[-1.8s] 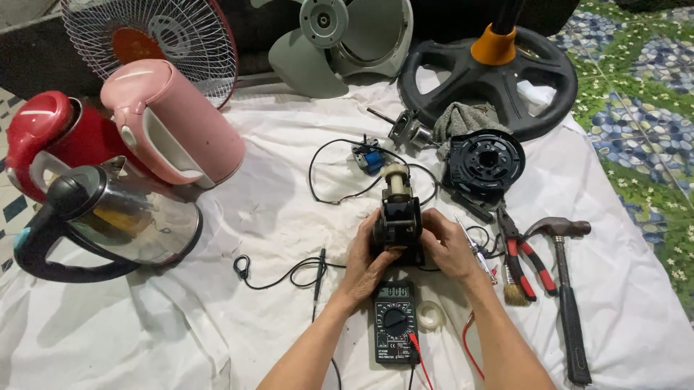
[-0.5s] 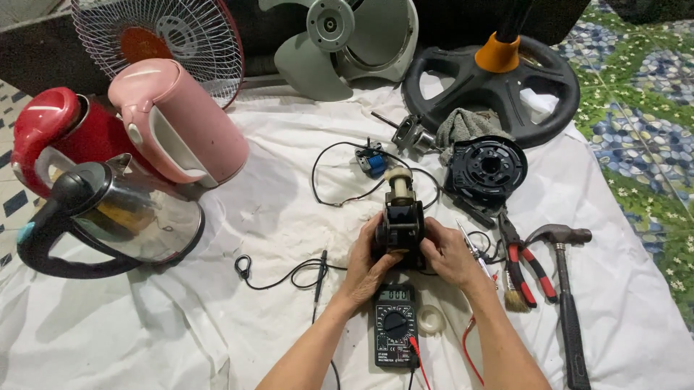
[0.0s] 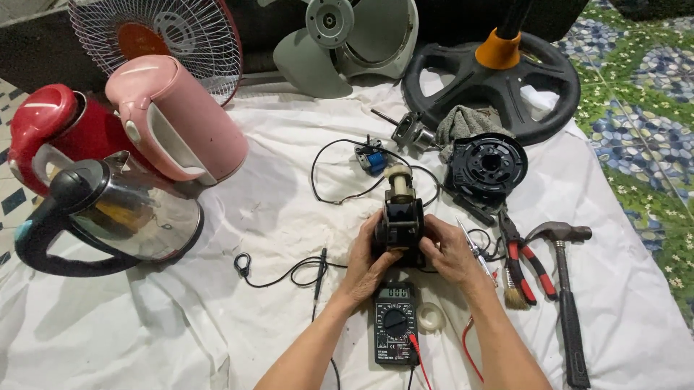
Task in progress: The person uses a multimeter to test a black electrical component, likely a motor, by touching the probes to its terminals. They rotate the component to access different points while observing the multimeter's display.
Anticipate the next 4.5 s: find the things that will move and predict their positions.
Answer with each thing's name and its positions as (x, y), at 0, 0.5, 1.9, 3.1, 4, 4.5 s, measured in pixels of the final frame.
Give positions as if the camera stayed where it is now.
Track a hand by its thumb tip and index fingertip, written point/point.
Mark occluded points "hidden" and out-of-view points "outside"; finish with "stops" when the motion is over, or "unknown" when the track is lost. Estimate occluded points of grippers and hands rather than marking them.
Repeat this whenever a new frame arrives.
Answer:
right hand: (418, 236)/(419, 238) (414, 239)/(418, 235) (420, 217)/(421, 244) (427, 223)/(425, 229) (422, 224)/(417, 230) (421, 226)/(420, 226)

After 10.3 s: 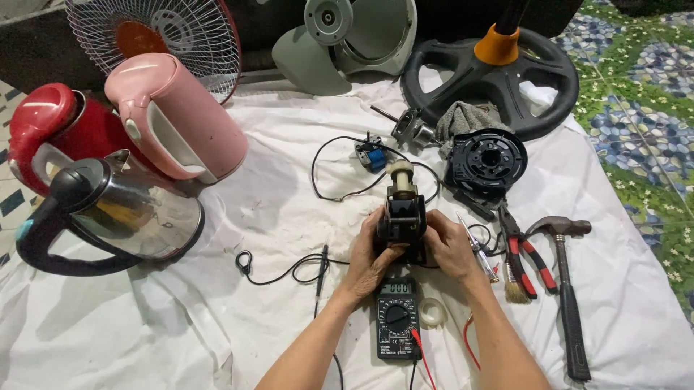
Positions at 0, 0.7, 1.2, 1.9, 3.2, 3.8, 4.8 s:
right hand: (418, 222)/(414, 225) (421, 219)/(411, 223) (426, 221)/(407, 216) (415, 228)/(412, 224) (416, 241)/(416, 226) (418, 221)/(417, 237) (416, 224)/(425, 231)

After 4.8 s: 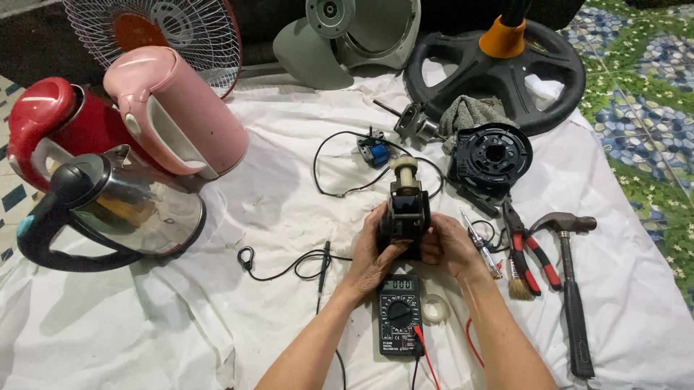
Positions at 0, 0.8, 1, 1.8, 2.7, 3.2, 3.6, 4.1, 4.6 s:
left hand: (405, 244)/(386, 201) (402, 246)/(388, 206) (400, 244)/(382, 207) (389, 228)/(388, 214) (386, 227)/(389, 226) (382, 224)/(387, 219) (386, 222)/(389, 221) (405, 246)/(382, 204) (406, 244)/(383, 203)
right hand: (419, 220)/(429, 227) (420, 216)/(429, 235) (422, 215)/(429, 231) (420, 217)/(419, 218) (421, 216)/(423, 223) (421, 214)/(420, 223) (421, 214)/(419, 231) (428, 216)/(423, 219) (422, 211)/(419, 229)

